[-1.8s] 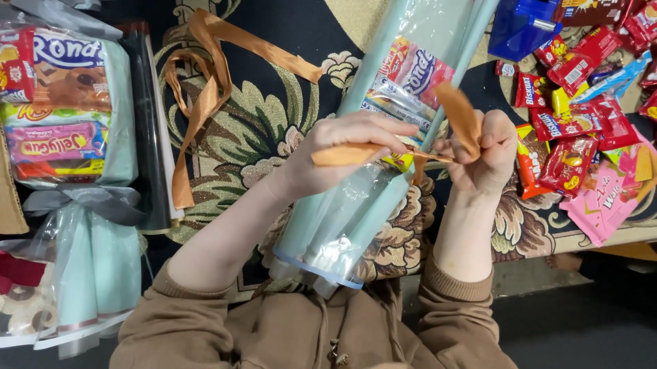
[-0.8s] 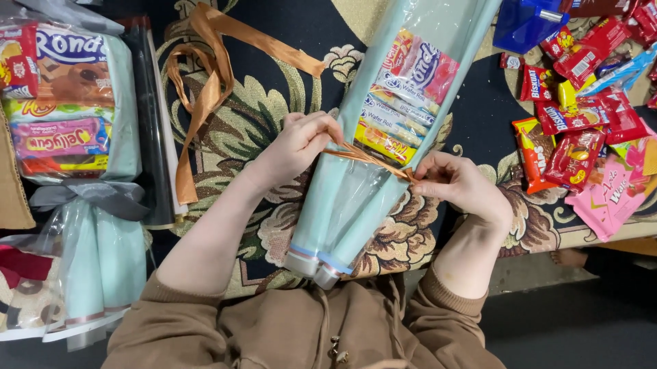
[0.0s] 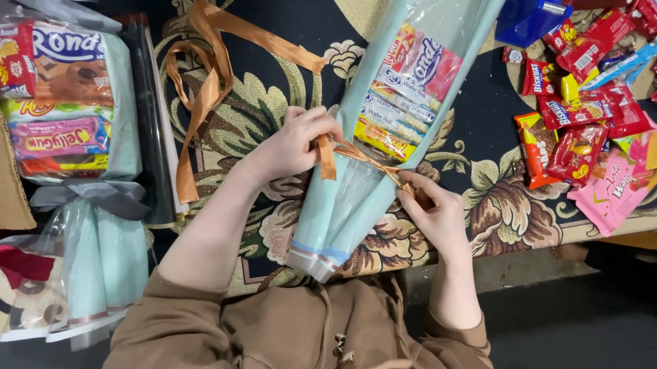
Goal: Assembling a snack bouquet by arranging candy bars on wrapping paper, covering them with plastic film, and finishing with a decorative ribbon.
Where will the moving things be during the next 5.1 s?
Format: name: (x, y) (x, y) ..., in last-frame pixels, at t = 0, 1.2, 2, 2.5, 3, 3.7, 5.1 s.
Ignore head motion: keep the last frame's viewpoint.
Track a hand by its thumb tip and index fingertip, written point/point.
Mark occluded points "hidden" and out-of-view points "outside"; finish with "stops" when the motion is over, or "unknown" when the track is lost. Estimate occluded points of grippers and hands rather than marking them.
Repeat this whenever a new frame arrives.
left hand: (334, 145)/(338, 144) (338, 153)/(336, 140) (333, 147)/(331, 136) (334, 143)/(332, 136) (335, 144)/(329, 138) (320, 131)/(312, 130) (317, 130)/(286, 125)
right hand: (403, 194)/(401, 176) (407, 186)/(406, 185) (405, 187)/(404, 182) (405, 186)/(400, 176) (409, 184)/(396, 176) (430, 196)/(414, 188) (435, 182)/(440, 178)

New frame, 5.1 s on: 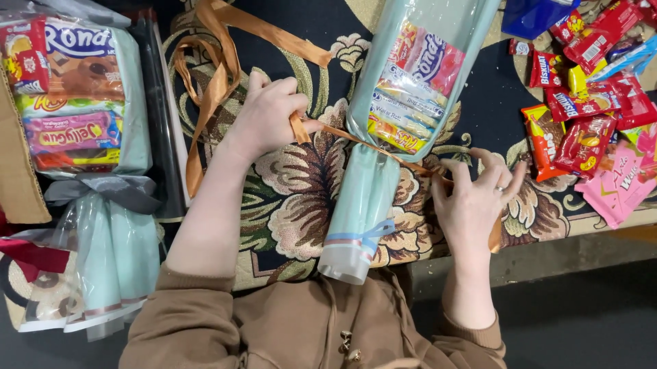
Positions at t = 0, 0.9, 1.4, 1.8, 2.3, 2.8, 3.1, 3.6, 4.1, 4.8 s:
orange satin ribbon: (376, 149) (382, 152) (381, 152) (380, 153) (381, 153) (390, 157) (394, 147) (393, 148) (380, 161) (383, 157)
left hand: (325, 125)/(294, 120) (345, 137)/(343, 137) (349, 134)/(350, 141) (346, 133)/(351, 136) (341, 132)/(338, 138) (375, 151)/(381, 155) (379, 146)/(400, 136) (387, 154)/(404, 143) (360, 143)/(369, 141) (358, 134)/(359, 142)
right hand: (442, 175)/(447, 171) (414, 170)/(416, 169) (412, 170)/(412, 172) (415, 171)/(415, 174) (417, 172)/(421, 176) (417, 170)/(416, 177) (403, 160)/(399, 156) (399, 159)/(396, 151) (403, 170)/(403, 166) (405, 161)/(404, 163)

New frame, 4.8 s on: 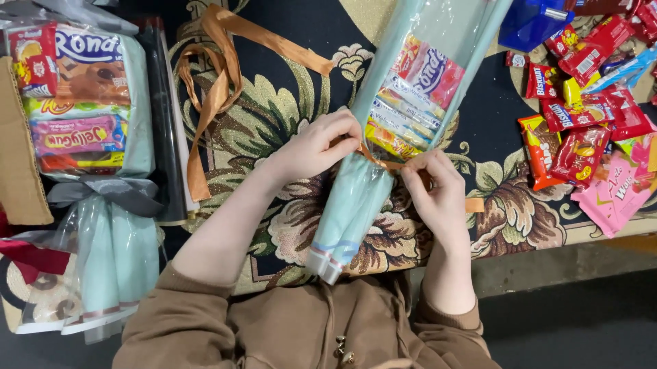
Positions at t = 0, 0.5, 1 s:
mint-wrapped wafer snack bouquet: (394, 123) (403, 95) (399, 91)
orange satin ribbon: (383, 163) (389, 136) (390, 137)
left hand: (359, 140)/(360, 148) (364, 117)/(367, 123) (358, 127)/(359, 127)
right hand: (405, 167)/(403, 169) (415, 139)/(417, 141) (426, 151)/(429, 161)

